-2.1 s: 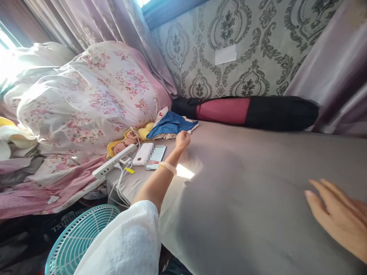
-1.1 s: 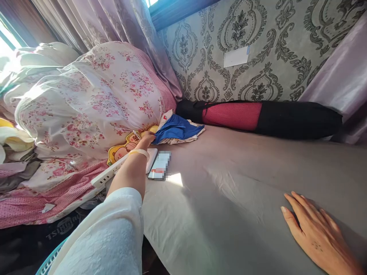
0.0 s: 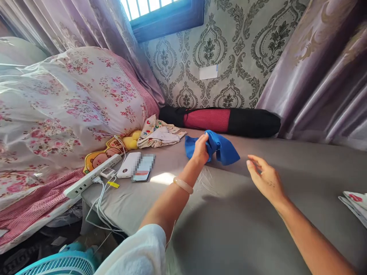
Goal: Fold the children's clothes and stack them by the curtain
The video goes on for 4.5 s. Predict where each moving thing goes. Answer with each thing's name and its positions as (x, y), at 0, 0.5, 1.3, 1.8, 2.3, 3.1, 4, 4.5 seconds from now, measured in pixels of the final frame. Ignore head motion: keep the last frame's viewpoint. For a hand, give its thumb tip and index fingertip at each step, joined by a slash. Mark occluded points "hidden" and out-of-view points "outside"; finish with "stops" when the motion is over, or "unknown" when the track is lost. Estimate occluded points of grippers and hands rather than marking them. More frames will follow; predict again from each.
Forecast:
blue Pepsi T-shirt: (214, 147) (227, 163) (235, 165) (250, 163) (270, 161) (267, 166) (263, 175) (264, 156)
left hand: (210, 131)/(209, 137) (235, 150)/(231, 152) (238, 149)/(234, 154) (238, 152)/(235, 153) (255, 181)/(250, 176) (235, 147)/(231, 148) (222, 132)/(211, 132) (204, 51)/(200, 59)
right hand: (248, 161)/(246, 156) (244, 154)/(242, 156) (254, 165)/(251, 161) (275, 147)/(277, 147) unknown

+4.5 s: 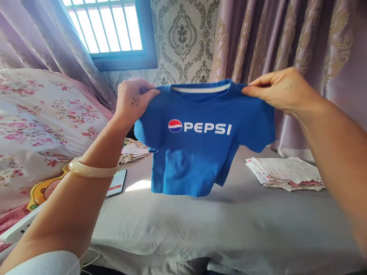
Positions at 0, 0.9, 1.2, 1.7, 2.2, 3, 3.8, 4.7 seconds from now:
blue Pepsi T-shirt: (198, 141) (197, 132) (198, 134) (202, 137) (208, 171) (197, 193) (195, 184) (195, 178)
left hand: (158, 95)/(157, 97) (173, 109)/(170, 111) (169, 108)/(172, 109) (161, 105)/(161, 103) (159, 93)/(155, 92) (177, 151)/(176, 152) (181, 151)/(179, 152) (170, 150)/(166, 152)
right hand: (237, 96)/(239, 96) (222, 106)/(225, 110) (223, 102)/(222, 105) (238, 98)/(237, 100) (248, 87)/(247, 88) (211, 152)/(211, 154) (202, 150)/(202, 152) (219, 155)/(220, 156)

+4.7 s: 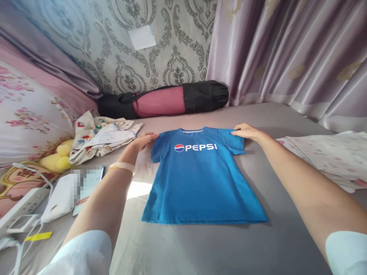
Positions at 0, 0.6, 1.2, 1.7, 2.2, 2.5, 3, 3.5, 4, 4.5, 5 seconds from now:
right hand: (232, 134)/(233, 136) (232, 132)/(232, 130) (247, 158)/(251, 167) (246, 198)/(269, 207) (245, 191)/(266, 199) (213, 166)/(213, 159) (209, 164)/(216, 152) (212, 194)/(211, 173) (243, 184)/(235, 180) (237, 177)/(252, 187) (245, 190)/(259, 195)

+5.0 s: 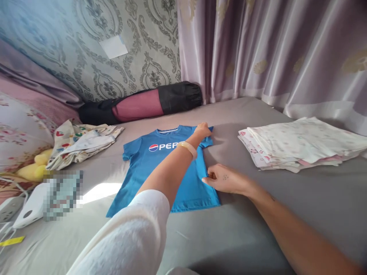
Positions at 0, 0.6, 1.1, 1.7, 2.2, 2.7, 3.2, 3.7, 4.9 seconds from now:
left hand: (210, 135)/(210, 133) (196, 126)/(193, 125) (179, 130)/(176, 130) (178, 141)/(177, 133) (178, 142)/(177, 131) (177, 141)/(177, 130) (177, 141)/(179, 130) (178, 135)/(182, 136) (145, 161)/(139, 153)
right hand: (205, 179)/(216, 182) (203, 186)/(205, 183) (190, 192)/(189, 180) (189, 170)/(189, 157) (185, 143)/(188, 137) (185, 134)/(189, 128) (187, 131)/(187, 128) (192, 124)/(189, 123) (173, 133)/(180, 127)

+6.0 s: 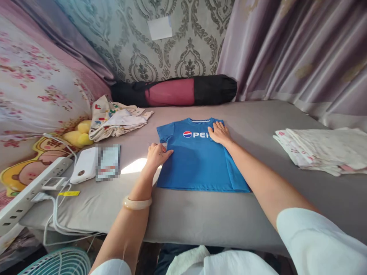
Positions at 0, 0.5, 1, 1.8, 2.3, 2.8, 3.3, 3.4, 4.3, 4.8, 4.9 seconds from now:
left hand: (172, 151)/(166, 153) (174, 153)/(167, 157) (175, 153)/(169, 155) (171, 151)/(164, 159) (173, 154)/(163, 159) (181, 151)/(174, 156) (177, 144)/(176, 147) (181, 149)/(183, 147) (190, 152)/(189, 145) (159, 140)/(162, 138) (157, 140)/(160, 138)
right hand: (210, 127)/(214, 123) (213, 139)/(216, 132) (213, 153)/(215, 143) (161, 132)/(162, 133) (164, 129)/(164, 131) (191, 121)/(189, 122) (203, 125)/(202, 121) (190, 127)/(188, 123) (178, 125)/(181, 121) (177, 133)/(182, 127) (176, 134)/(181, 127)

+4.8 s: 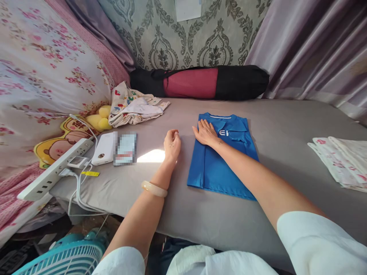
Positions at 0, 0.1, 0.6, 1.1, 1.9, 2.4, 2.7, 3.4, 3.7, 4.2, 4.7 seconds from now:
left hand: (176, 133)/(179, 132) (174, 133)/(177, 132) (171, 133)/(172, 131) (171, 133)/(172, 132) (197, 143)/(197, 137) (205, 150)/(207, 141) (205, 150)/(207, 143) (203, 148)/(203, 141) stops
right hand: (194, 127)/(199, 122) (194, 128)/(199, 122) (186, 149)/(191, 138) (180, 172)/(183, 157) (221, 123)/(215, 129) (224, 121)/(221, 121) (221, 123)/(221, 121) (208, 122)/(205, 120) (201, 122)/(200, 126) unknown

